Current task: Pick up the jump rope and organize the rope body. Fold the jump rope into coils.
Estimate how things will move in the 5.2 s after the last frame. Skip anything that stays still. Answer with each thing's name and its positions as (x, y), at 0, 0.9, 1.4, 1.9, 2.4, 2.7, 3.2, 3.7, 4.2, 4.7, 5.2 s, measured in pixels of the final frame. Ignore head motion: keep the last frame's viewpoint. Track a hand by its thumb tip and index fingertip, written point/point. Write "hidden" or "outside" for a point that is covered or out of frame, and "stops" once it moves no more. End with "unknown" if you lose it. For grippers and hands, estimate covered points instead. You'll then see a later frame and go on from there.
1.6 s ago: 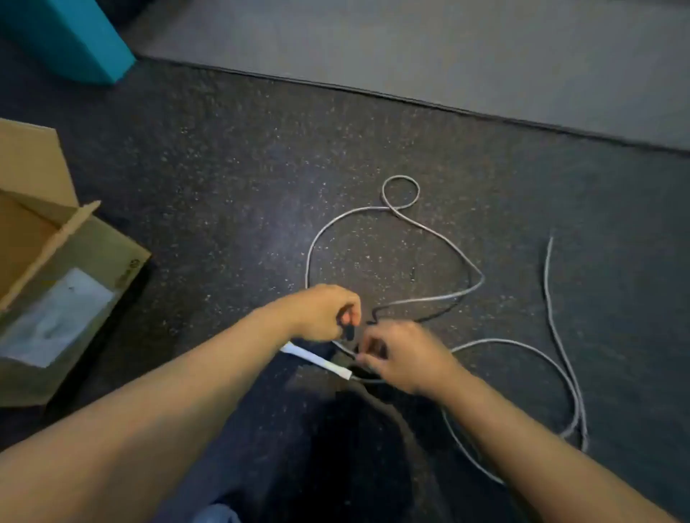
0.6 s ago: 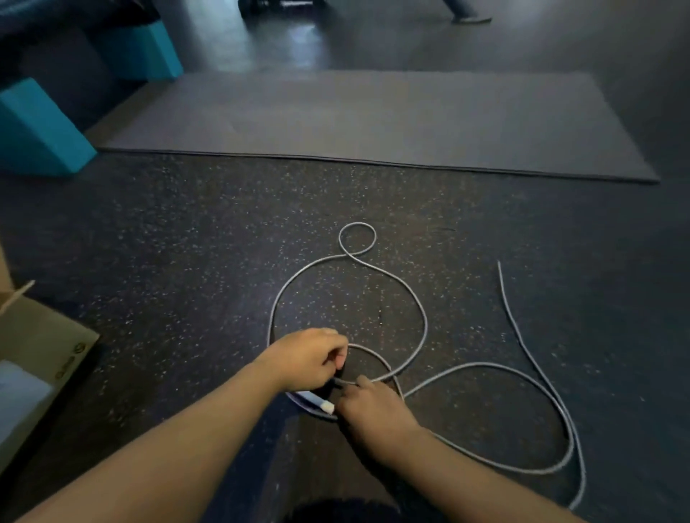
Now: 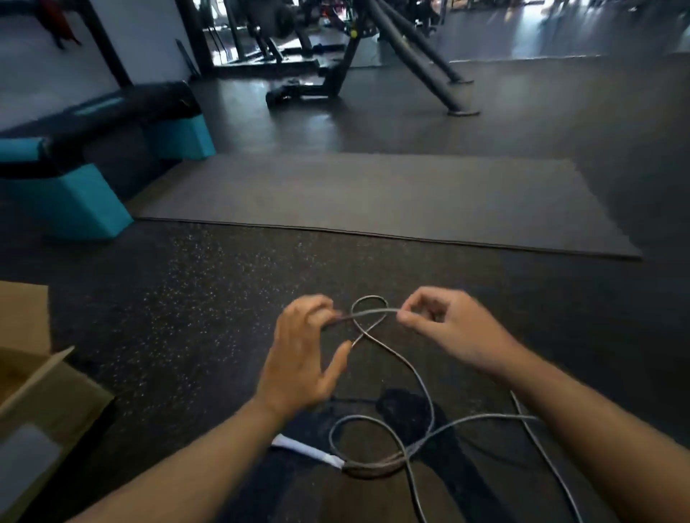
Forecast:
gray jump rope with white handle: (415, 415) (400, 345) (446, 110) outside (425, 6) (443, 73) (477, 9) (496, 79) (434, 19) outside outside
left hand: (350, 349)/(343, 317) (387, 278)/(395, 255) (389, 83)/(416, 69) outside outside outside outside outside/(463, 49) outside/(361, 42) outside outside/(482, 2)
right hand: (398, 315)/(405, 321) (380, 294)/(385, 310) (465, 133)/(464, 175) (491, 51)/(527, 124) outside (473, 13)/outside (490, 12)/(468, 52) (489, 5)/(505, 48) outside/(685, 10) outside outside

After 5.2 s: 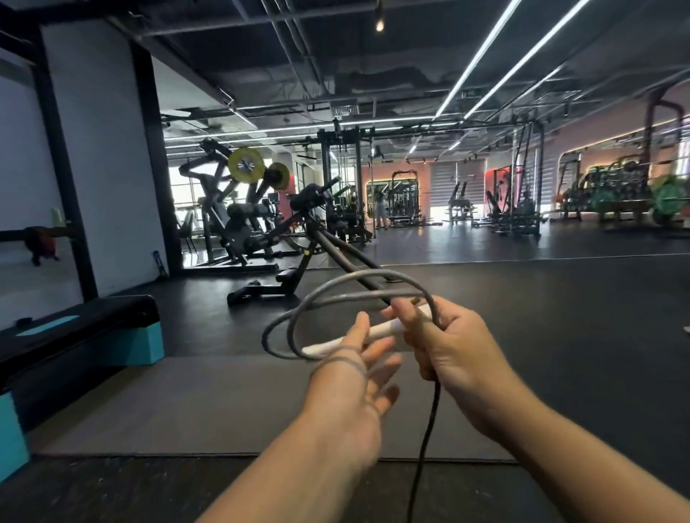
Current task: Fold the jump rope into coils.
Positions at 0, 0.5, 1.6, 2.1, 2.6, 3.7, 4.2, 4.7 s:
gray jump rope with white handle: (350, 318) (395, 420) (424, 435) (414, 415) (333, 346) (361, 280) (413, 372) (438, 385)
left hand: (369, 318)/(386, 332) (440, 304)/(392, 310) (400, 361)/(435, 271) (388, 380)/(365, 370) (316, 329)/(319, 315) (400, 292)/(366, 316) (406, 277)/(396, 296) (396, 315)/(387, 277)
right hand: (397, 300)/(387, 318) (375, 355)/(399, 353) (399, 367)/(388, 320) (467, 362)/(497, 368) (496, 307)/(552, 333) (401, 288)/(404, 315) (405, 305)/(405, 307) (401, 319)/(410, 328)

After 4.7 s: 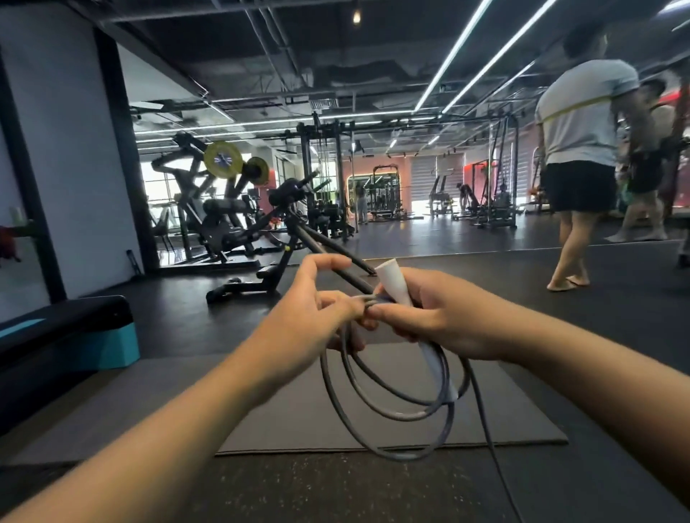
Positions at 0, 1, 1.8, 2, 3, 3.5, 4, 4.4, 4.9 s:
gray jump rope with white handle: (404, 372) (389, 377) (284, 362) (307, 307) (346, 245) (418, 371) (393, 371) (388, 396) (279, 386)
left hand: (363, 305)/(354, 267) (343, 328)/(340, 326) (296, 328)/(259, 349) (272, 256)/(267, 293) (349, 257)/(385, 261) (361, 320)/(408, 245) (344, 312)/(333, 304) (360, 344)/(352, 339) (272, 345)/(256, 340)
right hand: (367, 308)/(377, 317) (372, 348)/(395, 350) (471, 296)/(540, 301) (457, 257)/(484, 296) (351, 249)/(357, 265) (367, 314)/(374, 314) (369, 342)/(385, 339) (379, 349)/(396, 344) (481, 348)/(516, 359)

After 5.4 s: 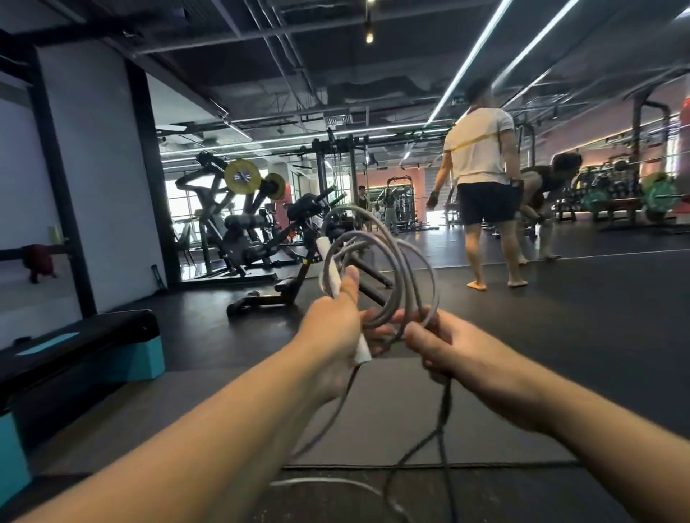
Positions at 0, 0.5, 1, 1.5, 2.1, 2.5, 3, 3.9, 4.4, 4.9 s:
gray jump rope with white handle: (379, 280) (382, 256) (390, 312) (435, 401) (433, 405) (420, 383) (372, 382) (362, 267) (382, 268) (400, 292)
left hand: (353, 262)/(374, 298) (375, 268)/(412, 280) (395, 325)/(303, 309) (402, 326)/(417, 303) (390, 333)/(406, 321) (385, 321)/(386, 324) (347, 323)/(350, 324) (345, 251)/(363, 277) (379, 261)/(406, 283) (405, 296)/(428, 312)
right hand: (398, 334)/(385, 324) (380, 306)/(381, 294) (395, 313)/(414, 335) (413, 361)/(418, 361) (424, 375)/(425, 364) (464, 394)/(429, 369) (503, 397)/(516, 416) (415, 345)/(385, 323) (386, 323)/(391, 292) (422, 303)/(414, 313)

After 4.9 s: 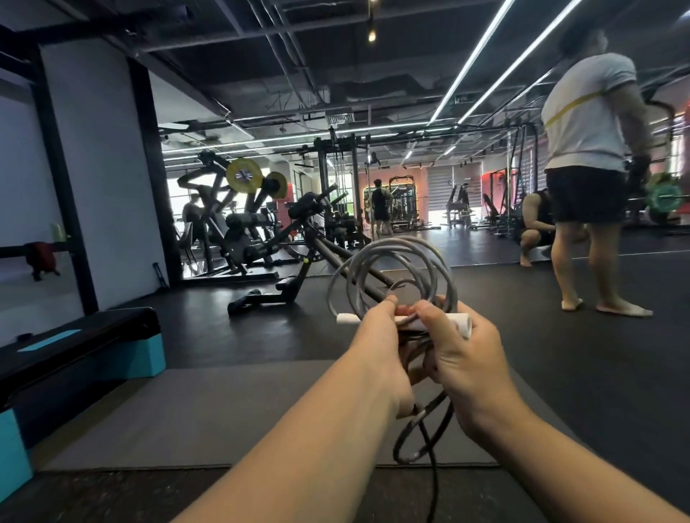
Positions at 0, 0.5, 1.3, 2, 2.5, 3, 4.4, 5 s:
gray jump rope with white handle: (397, 291) (430, 383) (449, 381) (395, 385) (347, 375) (285, 337) (381, 269) (377, 386)
left hand: (403, 296)/(425, 312) (409, 334)/(426, 312) (407, 311)/(414, 299) (351, 324)/(366, 327) (313, 316)/(314, 324) (278, 310)/(263, 317) (379, 284)/(407, 298) (390, 353)/(398, 325)
right hand: (418, 303)/(411, 313) (403, 337)/(425, 351) (427, 360)/(432, 348) (436, 372)/(429, 346) (495, 324)/(463, 355) (514, 330)/(496, 343) (394, 292)/(378, 316) (389, 355)/(402, 354)

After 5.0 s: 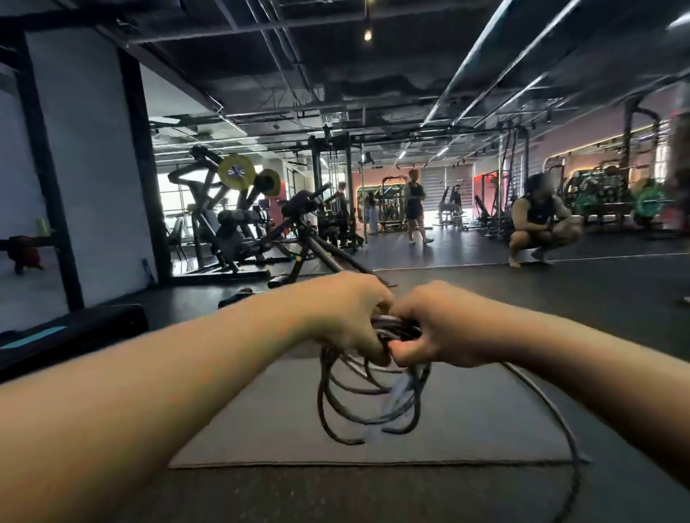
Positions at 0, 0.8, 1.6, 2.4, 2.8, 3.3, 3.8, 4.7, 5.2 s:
gray jump rope with white handle: (375, 383) (389, 411) (381, 303) (368, 283) (370, 305) (385, 339) (374, 340) (380, 224) (389, 249)
left hand: (388, 350)/(396, 322) (428, 361)/(437, 333) (356, 237)/(354, 259) (341, 282)/(327, 279) (390, 300)/(349, 321) (425, 316)/(400, 269) (420, 280)/(398, 310) (325, 230)/(374, 247) (407, 273)/(326, 269)
right hand: (387, 352)/(400, 351) (385, 294)/(416, 304) (443, 281)/(433, 306) (387, 299)/(389, 293) (411, 285)/(407, 297) (401, 294)/(394, 277) (440, 299)/(415, 265) (395, 271)/(379, 262) (408, 247)/(406, 285)

